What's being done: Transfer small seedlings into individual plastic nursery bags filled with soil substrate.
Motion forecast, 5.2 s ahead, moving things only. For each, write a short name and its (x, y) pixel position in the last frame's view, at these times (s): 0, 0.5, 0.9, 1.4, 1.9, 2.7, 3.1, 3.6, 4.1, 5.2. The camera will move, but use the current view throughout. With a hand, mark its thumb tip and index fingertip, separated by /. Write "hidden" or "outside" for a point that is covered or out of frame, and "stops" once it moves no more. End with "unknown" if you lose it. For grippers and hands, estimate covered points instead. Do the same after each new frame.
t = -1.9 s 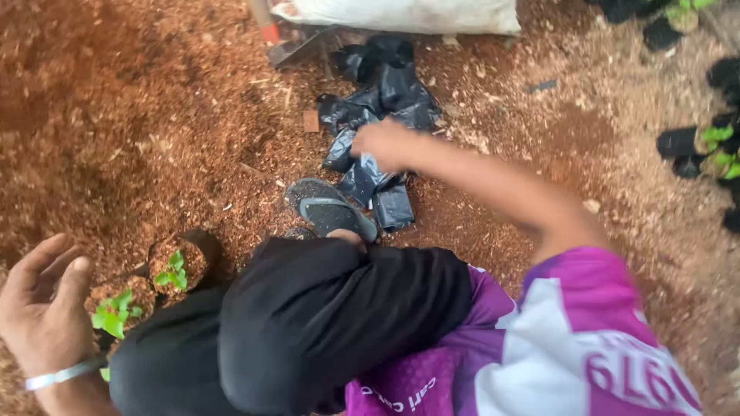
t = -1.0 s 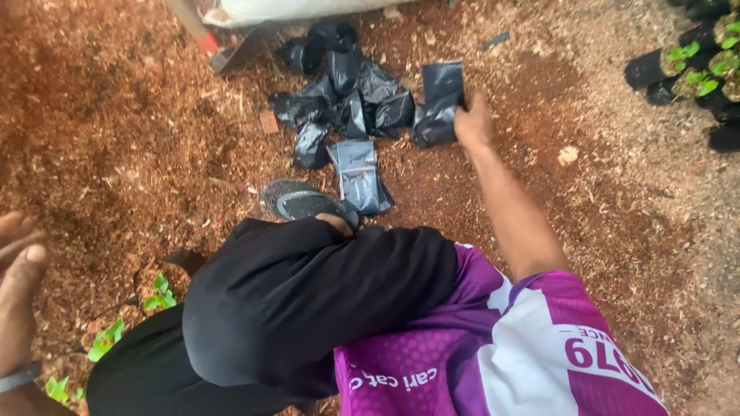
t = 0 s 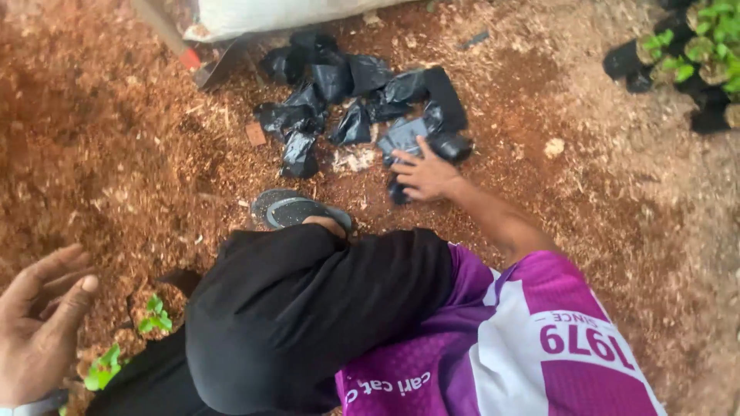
black plastic nursery bag: (444, 95) (462, 72) (482, 73) (393, 62) (21, 325) (49, 323) (25, 315) (46, 346) outside outside
flat grey-black plastic bags: (405, 146) (424, 161) (424, 161) (424, 161) (424, 161) hidden hidden hidden hidden hidden
left hand: (90, 284)/(72, 254) (90, 289)/(68, 266) (102, 281)/(82, 269) (138, 207)/(92, 153) (117, 212)/(92, 192) (124, 200)/(108, 205) (50, 245)/(12, 246) (105, 256)/(96, 255) (147, 261)/(116, 228) (10, 282)/outside
right hand: (405, 193)/(403, 181) (460, 100)/(475, 77) (489, 93)/(493, 80) (409, 47)/(405, 46) (144, 161)/(143, 139) (135, 223)/(139, 203) (142, 153)/(138, 148) (153, 194)/(126, 196) (148, 227)/(153, 222) (178, 266)/(127, 271)

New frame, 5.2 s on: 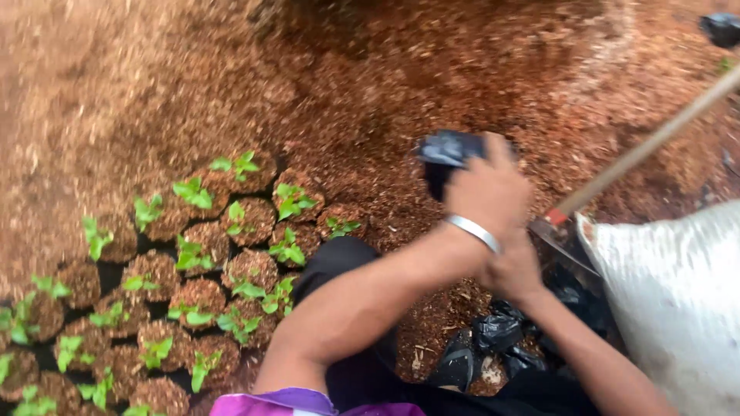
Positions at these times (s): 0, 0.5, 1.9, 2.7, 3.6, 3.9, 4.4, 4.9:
black plastic nursery bag: (453, 159) (516, 179) (446, 138) (457, 154) (457, 171) (416, 176) (441, 174) (475, 174)
left hand: (511, 188)/(493, 172) (545, 216)/(541, 176) (420, 134)/(436, 115) (458, 188)/(483, 160) (461, 183)/(460, 156) (416, 165)/(426, 167) (427, 172)/(426, 167) (469, 174)/(477, 156)
right hand: (481, 256)/(479, 227) (339, 189)/(324, 166) (460, 187)/(461, 173) (497, 170)/(483, 166) (465, 187)/(459, 163) (480, 206)/(491, 202) (428, 212)/(453, 182) (448, 221)/(455, 198)

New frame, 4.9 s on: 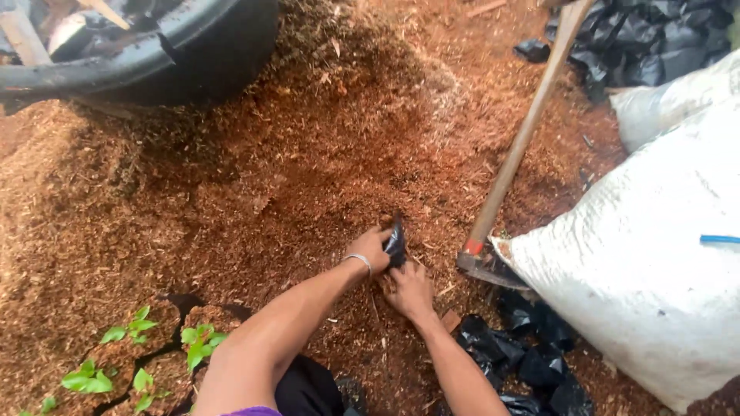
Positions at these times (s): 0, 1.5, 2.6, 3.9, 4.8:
black plastic nursery bag: (394, 244) (394, 268) (398, 269) (389, 270) (388, 269)
left hand: (388, 247)/(390, 226) (388, 255)/(389, 245) (376, 270)/(377, 285) (394, 250)/(397, 239) (380, 251)/(378, 248)
right hand: (393, 293)/(390, 268) (398, 249)/(394, 240) (388, 270)/(384, 274) (401, 276)/(390, 271) (379, 293)/(375, 298)

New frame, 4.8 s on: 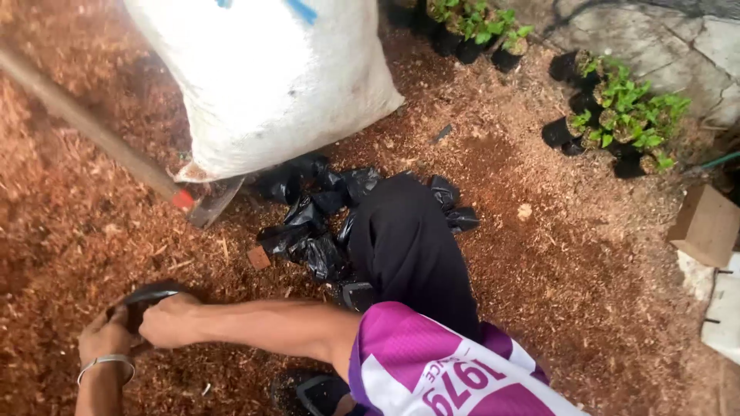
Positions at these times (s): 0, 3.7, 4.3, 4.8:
black plastic nursery bag: (150, 305) hidden (157, 289) (157, 289)
green seedling with root ball: hidden (533, 99) (222, 159) (124, 240)
small black plastic seedling sleeve: hidden (522, 101) (249, 161) (151, 223)
right hand: (165, 333)/(171, 337) (542, 103)/(524, 102) (252, 128)/(248, 127) (177, 246)/(162, 183)

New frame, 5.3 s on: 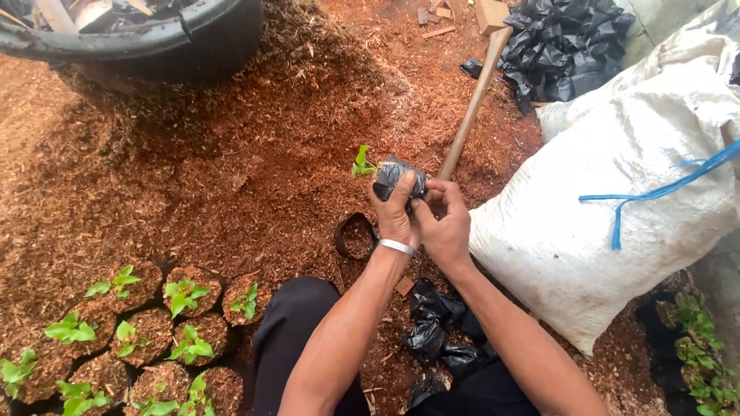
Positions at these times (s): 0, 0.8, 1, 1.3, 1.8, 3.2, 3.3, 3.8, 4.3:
green seedling with root ball: (388, 176) (381, 185) (378, 177) (380, 177) (383, 178) (364, 182) (362, 180) (368, 180) (375, 189)
small black plastic seedling sleeve: (401, 181) (394, 188) (393, 181) (395, 184) (397, 187) (397, 200) (394, 202) (397, 197) (408, 206)
left hand: (409, 173)/(397, 170) (412, 179)/(402, 174) (411, 173)/(400, 171) (415, 177)/(404, 174) (412, 183)/(402, 171) (394, 177)/(364, 165) (387, 173)/(368, 166) (377, 173)/(377, 173) (393, 184)/(388, 180)
right hand: (416, 200)/(426, 186) (420, 194)/(418, 186) (421, 198)/(423, 186) (411, 222)/(411, 204) (419, 210)/(425, 208) (406, 208)/(406, 202) (403, 214)/(401, 205) (413, 218)/(412, 203) (428, 213)/(420, 204)

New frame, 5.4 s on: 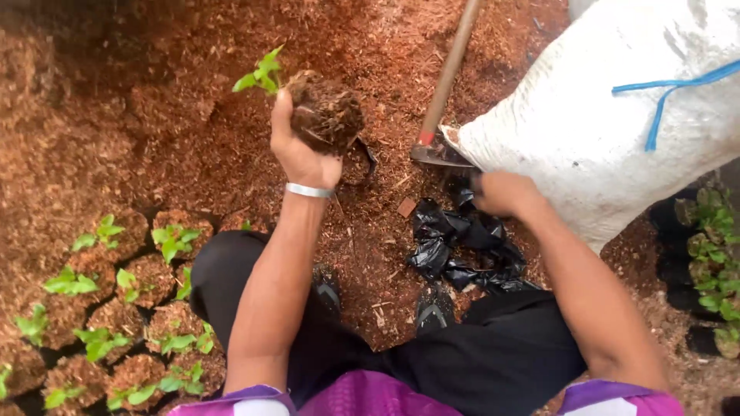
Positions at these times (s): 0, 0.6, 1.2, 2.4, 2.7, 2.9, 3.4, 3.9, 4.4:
black plastic nursery bag: (358, 162) (358, 162) (358, 162) (358, 162) (358, 162) (358, 162) (358, 162) (352, 157) (350, 149)
green seedling with root ball: (317, 107) (326, 97) (262, 31) (334, 31) (346, 52) (350, 68) (372, 70) (374, 102) (354, 134)
left hand: (284, 94)/(303, 80) (340, 115)/(306, 73) (256, 52)/(240, 18) (308, 25)/(311, 33) (318, 33)/(315, 30) (341, 58)/(341, 56) (347, 64)/(344, 56) (343, 160)/(342, 146) (344, 163)/(340, 139)
right hand: (482, 201)/(487, 201) (333, 141)/(347, 72) (255, 84)/(264, 10) (318, 61)/(335, 13) (334, 74)/(353, 35) (344, 86)/(342, 45) (357, 83)/(374, 61) (371, 86)/(376, 86) (348, 142)/(350, 130)

